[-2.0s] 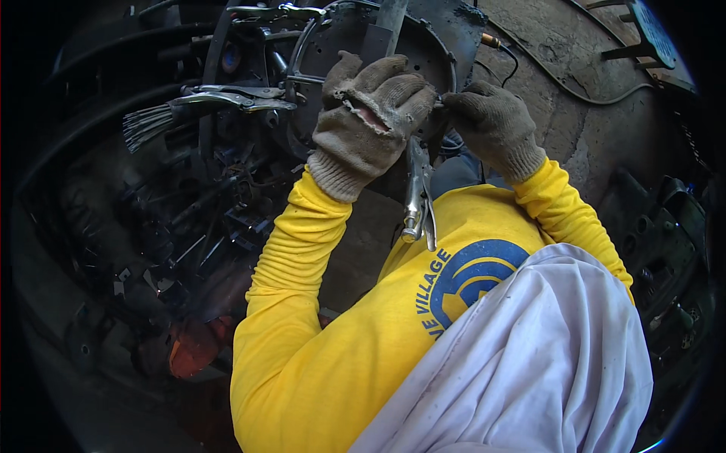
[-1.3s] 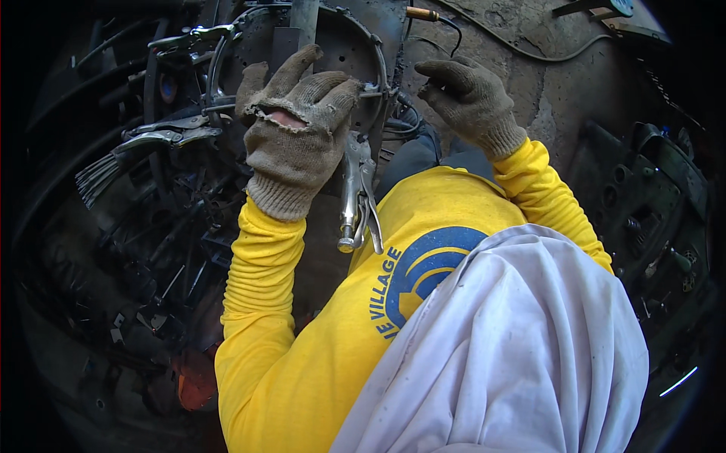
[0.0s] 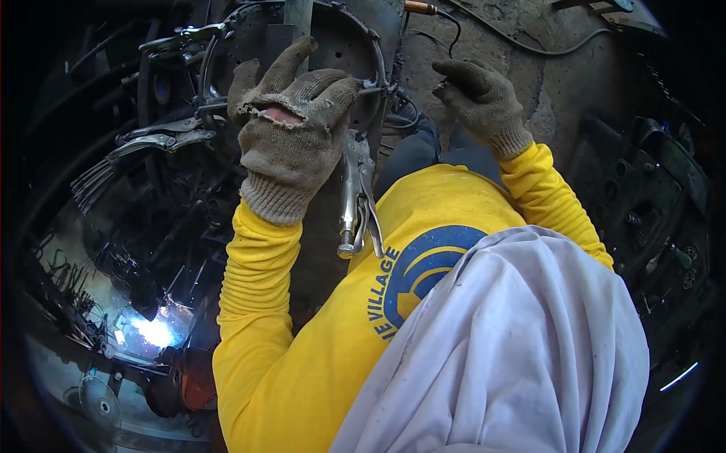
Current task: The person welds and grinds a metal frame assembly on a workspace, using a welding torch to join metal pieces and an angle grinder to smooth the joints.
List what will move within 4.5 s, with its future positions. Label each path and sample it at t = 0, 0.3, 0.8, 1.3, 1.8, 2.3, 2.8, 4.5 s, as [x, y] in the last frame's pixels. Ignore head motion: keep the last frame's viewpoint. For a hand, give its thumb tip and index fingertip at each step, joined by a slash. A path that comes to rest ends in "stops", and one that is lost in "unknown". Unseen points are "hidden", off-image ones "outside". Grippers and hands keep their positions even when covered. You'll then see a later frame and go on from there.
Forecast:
small metal piece: [386, 83] [398, 82] [367, 85] [365, 85] [483, 60] [472, 88] [372, 83] hidden
left hand: [344, 105]/[353, 86] [340, 103]/[352, 84] [336, 102]/[348, 82] [339, 106]/[351, 84] [340, 106]/[352, 85] [343, 107]/[356, 84] [342, 106]/[355, 82] [278, 68]/[321, 44]
right hand: [439, 90]/[434, 67] [413, 96]/[406, 78] [389, 103]/[382, 84] [380, 99]/[375, 87] [481, 62]/[479, 47] [470, 92]/[469, 76] [389, 104]/[384, 86] unknown

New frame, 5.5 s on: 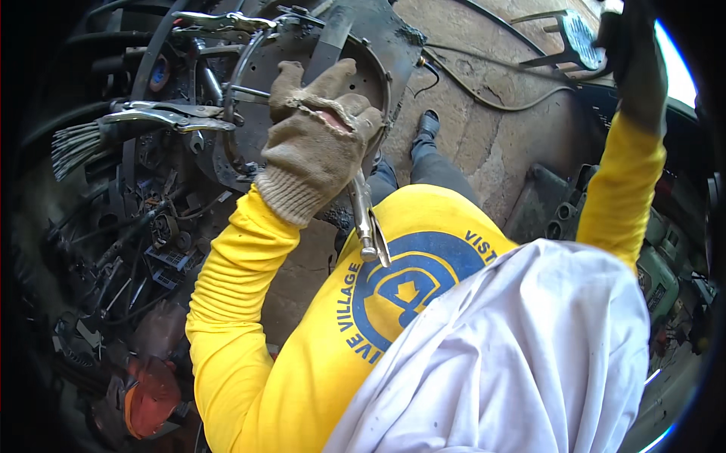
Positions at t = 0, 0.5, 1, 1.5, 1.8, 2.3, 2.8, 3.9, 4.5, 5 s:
welding electrode holder with rod: [618, 40] [521, 162] [498, 150] [489, 150] [487, 150] [486, 154] [487, 148] [501, 145] [488, 148] [495, 177]
left hand: [361, 130]/[369, 120] [351, 134]/[365, 118] stops
right hand: [635, 64]/[610, 38] [499, 205]/[494, 174] [490, 197]/[480, 177] [484, 198]/[480, 182] [482, 199]/[479, 181] [480, 202]/[480, 179] [485, 200]/[486, 178] [497, 194]/[490, 178] [485, 199]/[483, 184] [485, 216]/[486, 190]

